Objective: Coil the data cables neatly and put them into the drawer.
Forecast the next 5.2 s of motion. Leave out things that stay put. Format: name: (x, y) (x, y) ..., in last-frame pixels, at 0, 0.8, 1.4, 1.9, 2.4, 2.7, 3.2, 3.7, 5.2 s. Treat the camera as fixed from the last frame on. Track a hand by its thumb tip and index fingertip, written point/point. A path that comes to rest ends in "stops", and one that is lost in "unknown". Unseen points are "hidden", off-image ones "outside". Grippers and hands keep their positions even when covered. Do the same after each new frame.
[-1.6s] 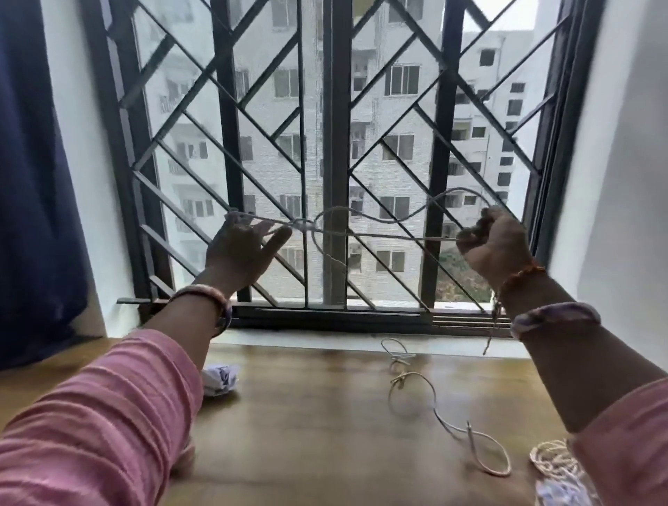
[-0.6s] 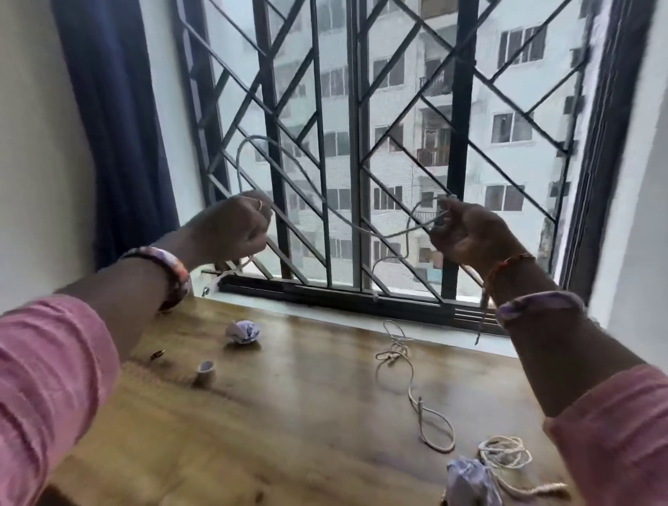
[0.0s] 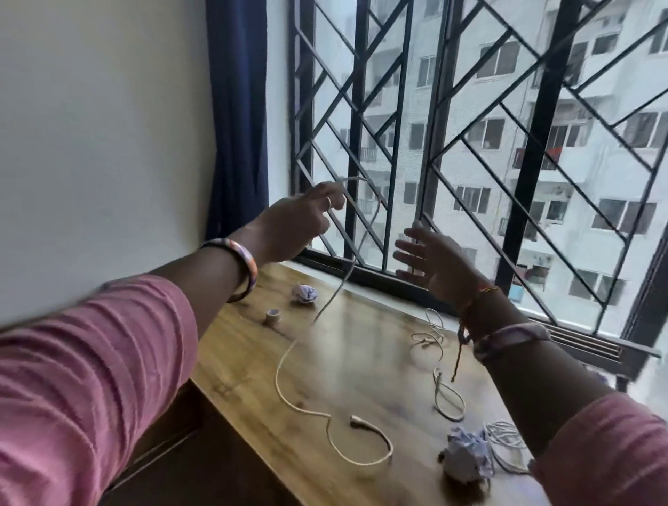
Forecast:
white data cable: (339, 287) (399, 174) (271, 159) (216, 128) (181, 90) (193, 126) (216, 132) (142, 169) (163, 141)
left hand: (304, 222)/(308, 235) (307, 165)/(285, 184) (171, 108)/(176, 98) (183, 120)/(170, 140) (122, 63)/(112, 56) (110, 85)/(123, 84) (172, 128)/(159, 152) (86, 141)/(82, 130) (139, 115)/(135, 121)
right hand: (406, 226)/(397, 232) (412, 181)/(402, 184) (293, 172)/(292, 176) (234, 122)/(237, 124) (221, 112)/(233, 121) (211, 132)/(227, 135) (259, 118)/(274, 137) (186, 188)/(221, 197) (224, 169)/(227, 175)

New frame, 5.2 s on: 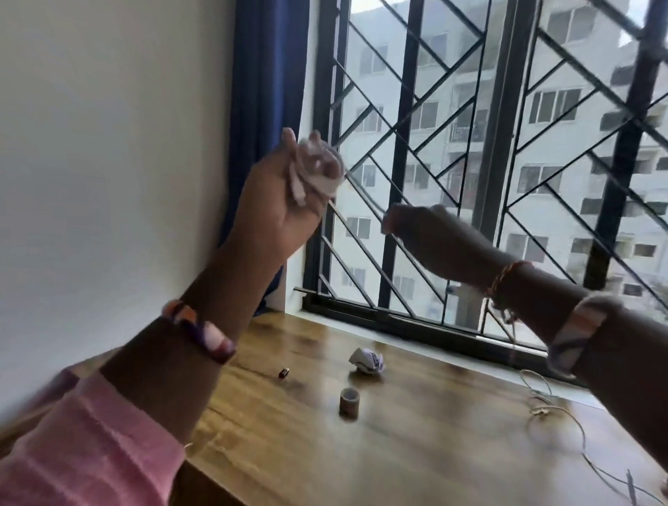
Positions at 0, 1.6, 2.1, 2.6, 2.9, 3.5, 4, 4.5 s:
white data cable: (318, 172) hidden (424, 237) (452, 232) (458, 243) (410, 256) (399, 253) (428, 252)

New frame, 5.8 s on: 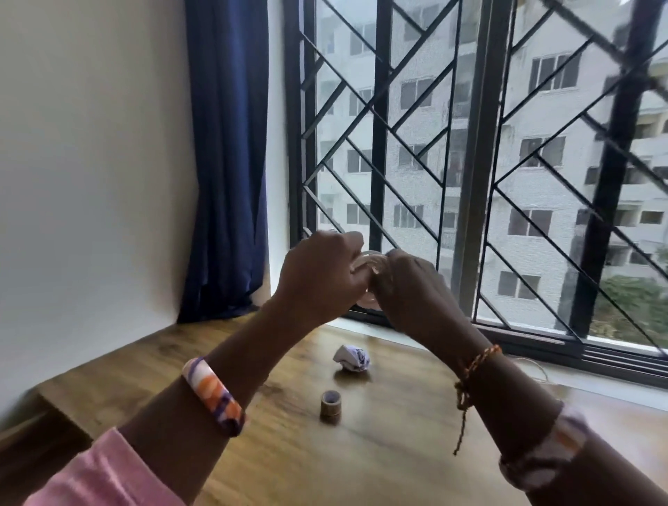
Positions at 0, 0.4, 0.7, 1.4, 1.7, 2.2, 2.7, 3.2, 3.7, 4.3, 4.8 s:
white data cable: (368, 275) (338, 319) (306, 345) hidden hidden hidden hidden hidden hidden hidden hidden
white data cable: (532, 369) (532, 369) (532, 369) (532, 369) (532, 369) (532, 369) (532, 369) (532, 369) (532, 369) (532, 369) (518, 465)
left hand: (375, 248)/(359, 257) (364, 278)/(376, 301) (322, 246)/(366, 303) unknown
right hand: (373, 268)/(381, 281) (355, 280)/(356, 313) (339, 298)/(344, 250) unknown

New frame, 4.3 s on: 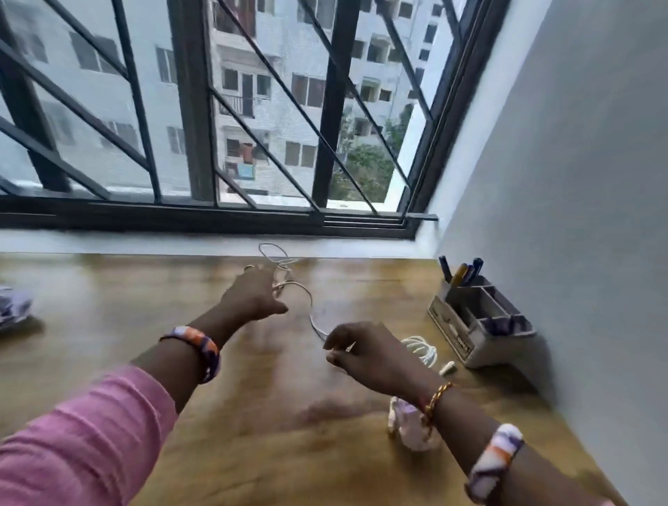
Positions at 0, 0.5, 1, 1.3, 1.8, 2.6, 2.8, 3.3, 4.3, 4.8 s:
white data cable: (303, 292) (250, 365) (238, 439) outside outside hidden hidden hidden hidden hidden
left hand: (286, 309)/(278, 275) (260, 315)/(265, 295) (190, 366)/(190, 360) outside unknown
right hand: (325, 354)/(321, 349) (278, 371)/(260, 365) (297, 486)/(266, 440) outside outside unknown

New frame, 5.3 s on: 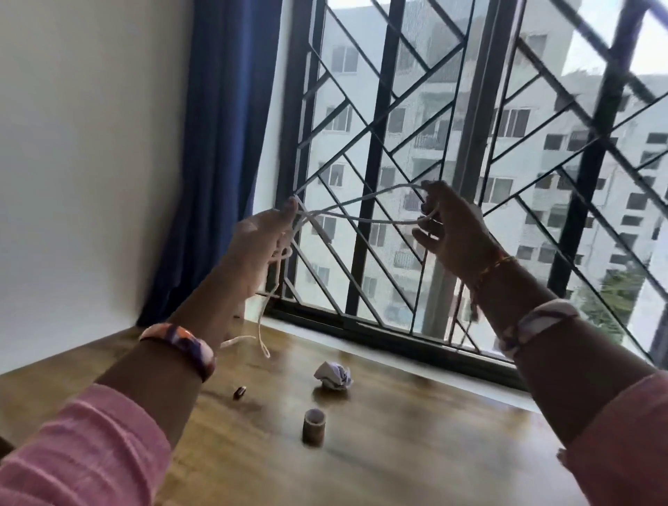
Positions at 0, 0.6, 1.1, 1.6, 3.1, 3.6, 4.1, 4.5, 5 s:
white data cable: (318, 215) (283, 227) (330, 230) (486, 251) (437, 269) (411, 257) (473, 215) (484, 303) (556, 340)
left hand: (295, 204)/(292, 229) (281, 186)/(283, 203) (312, 183)/(324, 200) (459, 235)/(442, 255) (341, 287)/(351, 269) (331, 267)/(317, 278) (442, 234)/(436, 234) (478, 298)/(474, 283) (530, 281)/(539, 285)
right hand: (417, 190)/(419, 201) (307, 208)/(296, 203) (337, 237)/(339, 213) (501, 236)/(491, 245) (545, 272)/(531, 267) unknown

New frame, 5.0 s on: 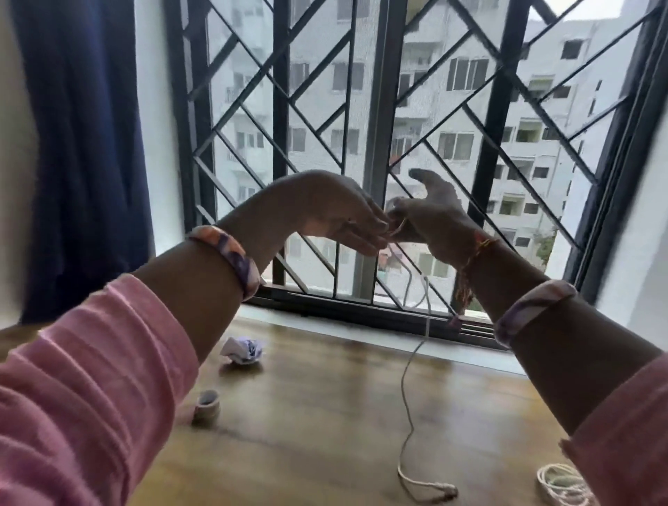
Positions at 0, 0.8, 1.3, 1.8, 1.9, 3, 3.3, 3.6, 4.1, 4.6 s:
white data cable: (417, 292) (370, 237) (280, 187) (205, 174) (189, 181) hidden hidden hidden hidden hidden
left hand: (382, 229)/(392, 233) (311, 108)/(320, 114) (238, 192)/(233, 211) (106, 109)/(105, 108) (46, 97)/(53, 95) unknown
right hand: (394, 205)/(404, 176) (351, 240)/(364, 265) (303, 169)/(303, 177) (229, 195)/(249, 210) (230, 219)/(231, 209) unknown

